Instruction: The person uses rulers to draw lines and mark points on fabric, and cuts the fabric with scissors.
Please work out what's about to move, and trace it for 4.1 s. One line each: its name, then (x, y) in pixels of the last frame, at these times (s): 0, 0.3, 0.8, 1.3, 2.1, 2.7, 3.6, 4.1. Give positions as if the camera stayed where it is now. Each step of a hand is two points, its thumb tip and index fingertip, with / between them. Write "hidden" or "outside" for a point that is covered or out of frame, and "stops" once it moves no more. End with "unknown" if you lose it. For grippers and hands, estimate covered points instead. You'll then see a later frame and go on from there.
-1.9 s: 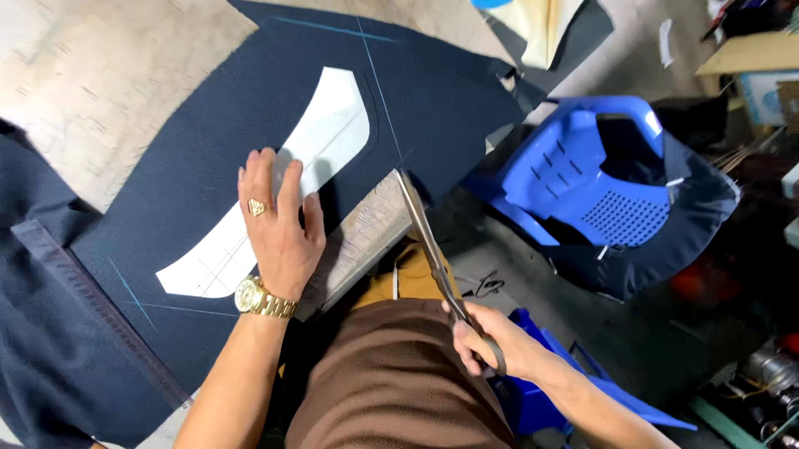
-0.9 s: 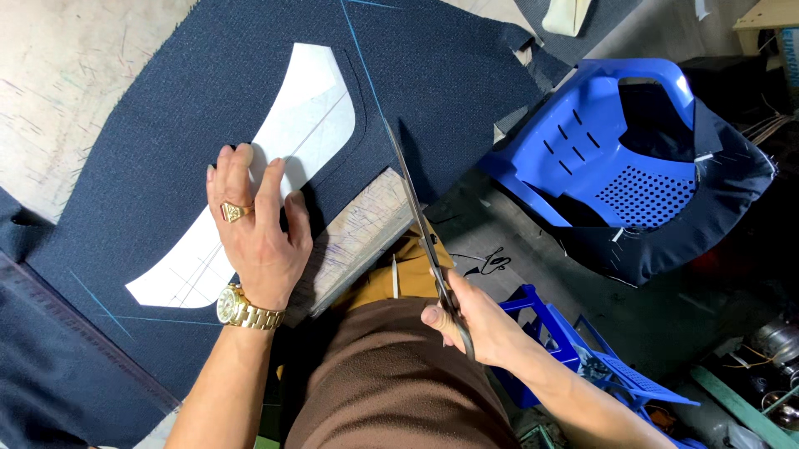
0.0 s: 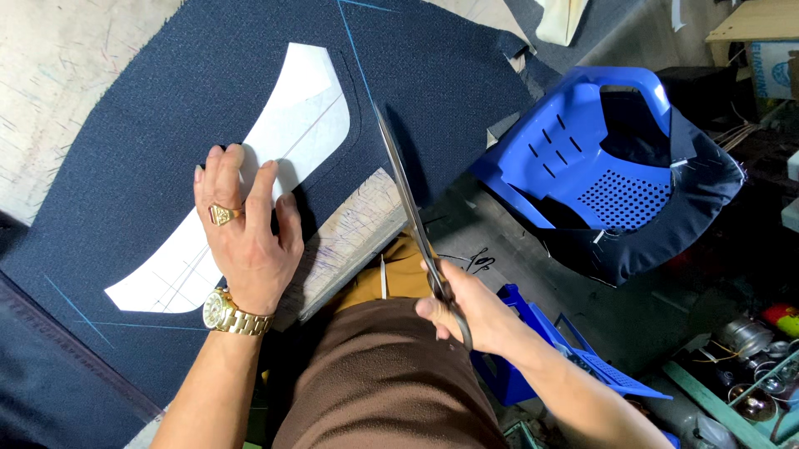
large metal tailor's scissors: (422, 239) (413, 223) (403, 197) (398, 184) (447, 146) (539, 38) (471, 15) (461, 15)
small navy fabric offcut: (439, 87) (439, 87) (439, 87) (439, 87) (439, 87) (397, 279) hidden hidden
left hand: (283, 190)/(272, 164) (281, 190)/(270, 163) (281, 191)/(272, 163) (280, 189)/(269, 162) (358, 205)/(350, 173) (400, 305)/(406, 300) (327, 185)/(316, 183) (322, 188)/(313, 181)
right hand: (413, 303)/(420, 274) (398, 282)/(410, 255) (395, 259)/(402, 236) (389, 251)/(396, 231) (439, 220)/(431, 204) (611, 84)/(576, 90) (541, 74)/(506, 51) (520, 81)/(508, 69)

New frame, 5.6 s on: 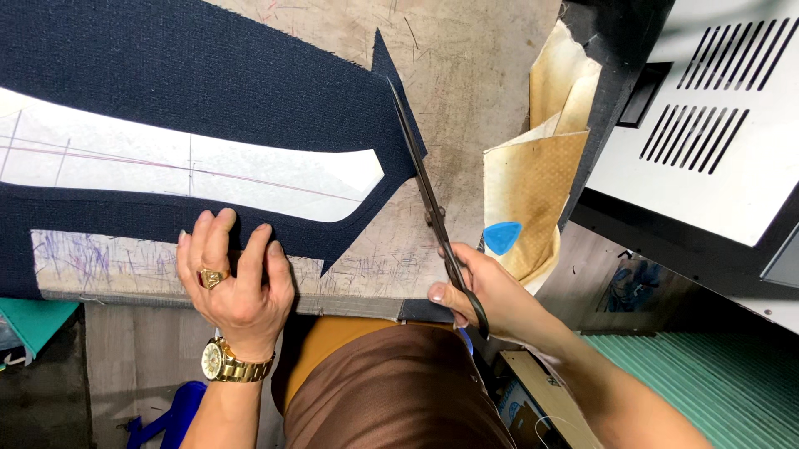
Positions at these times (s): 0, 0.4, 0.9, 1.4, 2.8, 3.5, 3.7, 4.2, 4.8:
large metal tailor's scissors: (436, 217) (430, 199) (440, 189) (500, 216) (402, 271) (402, 265) (399, 265) (370, 250) (336, 238)
left hand: (274, 241)/(270, 230) (273, 241)/(269, 231) (267, 241)/(275, 228) (393, 180)/(394, 190) (305, 256)/(321, 270) (306, 255)/(322, 264) (306, 256)/(322, 265) (302, 255)/(318, 263) (304, 256)/(318, 258)
right hand: (427, 293)/(431, 262) (420, 275)/(428, 251) (431, 255)/(435, 248) (501, 287)/(488, 262) (452, 327)/(442, 302) (446, 321)/(453, 301) (448, 322)/(452, 300) (413, 310)/(429, 285) (382, 299)/(391, 275)

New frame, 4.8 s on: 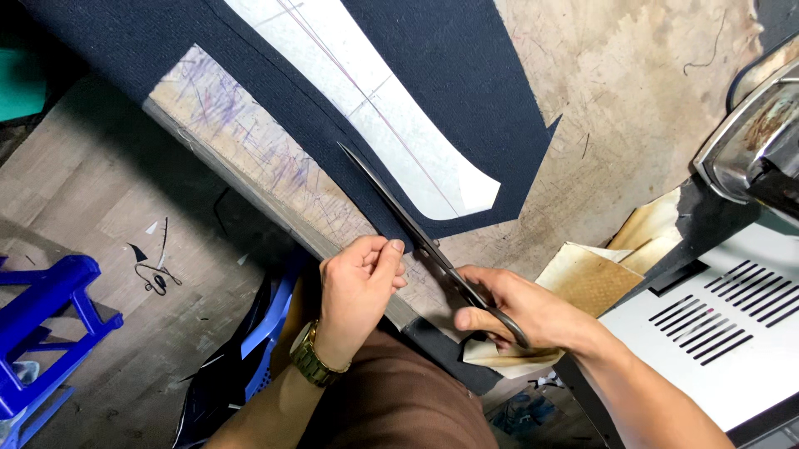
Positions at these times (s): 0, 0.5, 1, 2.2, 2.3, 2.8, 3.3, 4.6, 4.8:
large metal tailor's scissors: (428, 247) (416, 219) (397, 196) (315, 116) (302, 105) (296, 186) (148, 204) (136, 129) (144, 130)
large navy fabric piece: (125, 35) (125, 35) (125, 35) (125, 35) (125, 35) (125, 35) outside outside outside
left hand: (395, 245)/(401, 253) (394, 243)/(399, 254) (313, 144)/(257, 103) (309, 140)/(278, 104) (307, 138)/(278, 104) (80, 60)/(102, 80) outside outside outside
right hand: (448, 324)/(448, 305) (436, 294)/(447, 289) (419, 272)/(428, 264) (338, 181)/(359, 193) (325, 173)/(356, 188) (315, 264)/(332, 279) (112, 293)/(124, 237) (14, 184)/(88, 175) (32, 199)/(88, 172)

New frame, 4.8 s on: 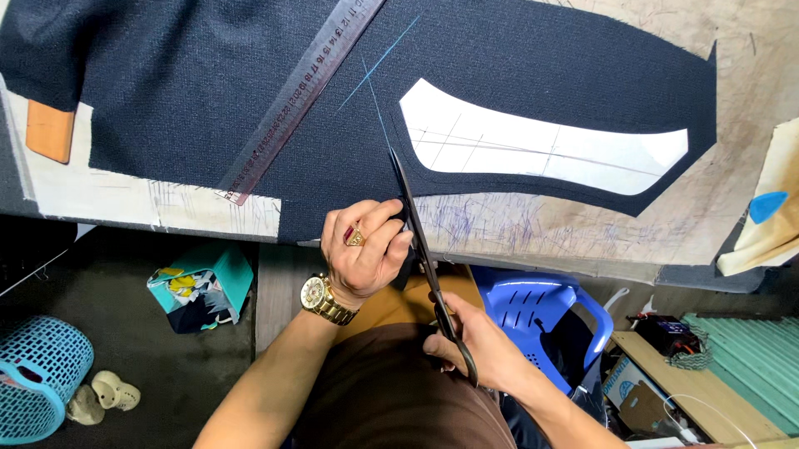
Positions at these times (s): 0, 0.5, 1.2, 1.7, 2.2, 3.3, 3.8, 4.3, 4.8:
large metal tailor's scissors: (428, 267) (430, 267) (417, 224) (418, 216) (388, 246) (322, 148) (324, 141) (330, 141) (333, 112)
large navy fabric piece: (206, 94) (205, 89) (213, 92) (213, 84) (282, 14) (279, 7) outside outside outside
left hand: (405, 234)/(400, 224) (405, 233)/(401, 224) (409, 236)/(403, 225) (407, 232)/(403, 228) (197, 66)/(197, 69) (139, 45)/(148, 58) (144, 48)/(154, 59) (140, 54)/(160, 76) (145, 56)/(163, 78)
right hand: (424, 344)/(420, 310) (427, 341)/(426, 322) (400, 301)/(406, 276) (404, 296)/(412, 276) (374, 319)/(361, 302) (247, 196)/(250, 200) (248, 193)/(249, 202) (260, 173)/(271, 169) (287, 135)/(270, 124)

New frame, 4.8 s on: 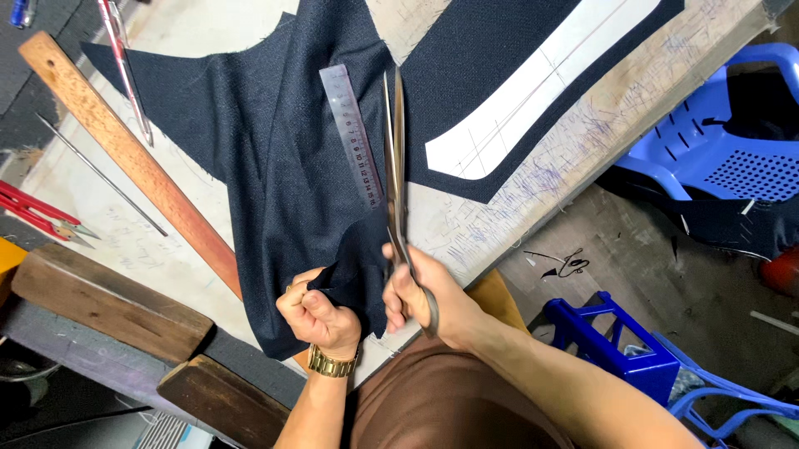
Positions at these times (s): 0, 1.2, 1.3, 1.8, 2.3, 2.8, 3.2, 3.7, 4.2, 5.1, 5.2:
large metal tailor's scissors: (397, 224) (442, 275) (442, 283) (401, 206) (533, 101) outside outside stops
large navy fabric piece: (300, 175) (300, 180) (302, 180) (300, 183) (290, 225) outside outside (444, 333) hidden hidden hidden
left hand: (307, 298)/(317, 295) (258, 323)/(288, 314) (259, 321)/(288, 313) (279, 309)/(304, 304) (253, 271)/(190, 278) outside outside (456, 350)/(450, 355) (382, 270)/(384, 257) (342, 298)/(321, 284) (269, 331)/(237, 329)
right hand: (393, 265)/(375, 258) (462, 274)/(446, 344) (460, 288)/(444, 349) (398, 228)/(377, 239) (523, 171)/(530, 168) outside (458, 432)/(433, 441) (522, 372)/(497, 344) (602, 261)/(592, 226) outside outside

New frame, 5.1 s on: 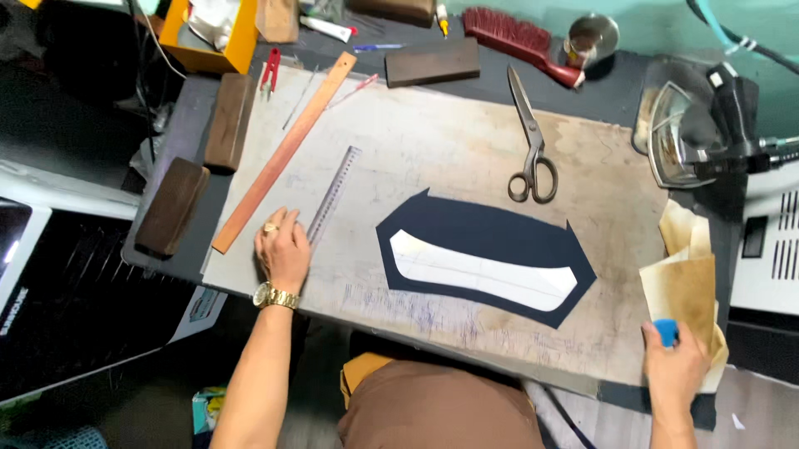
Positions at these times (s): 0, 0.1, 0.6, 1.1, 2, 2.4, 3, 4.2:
large metal tailor's scissors: (534, 141) (534, 141) (534, 141) (534, 141) (550, 132) (572, 121) (572, 121) hidden
blue triangular tailor's chalk: (665, 331) (665, 333) (645, 324) (598, 278) (543, 161) (688, 233) (640, 280) (625, 274)
translucent curved ruler: (187, 137) (187, 137) (193, 148) (188, 154) (178, 151) (469, 278) (488, 288) (468, 285)
left hand: (296, 225)/(299, 212) (259, 194)/(253, 179) (175, 170)/(190, 180) (176, 177)/(155, 169) (149, 269)/(153, 232) (438, 283)/(445, 253) (476, 279)/(487, 263) (559, 291)/(545, 269)
right hand: (646, 324)/(666, 331) (647, 325)/(668, 329) (644, 312)/(642, 323) (598, 267)/(590, 289) (538, 163)/(543, 159) (691, 227)/(675, 229) (630, 275)/(628, 268) (616, 273)/(615, 271)

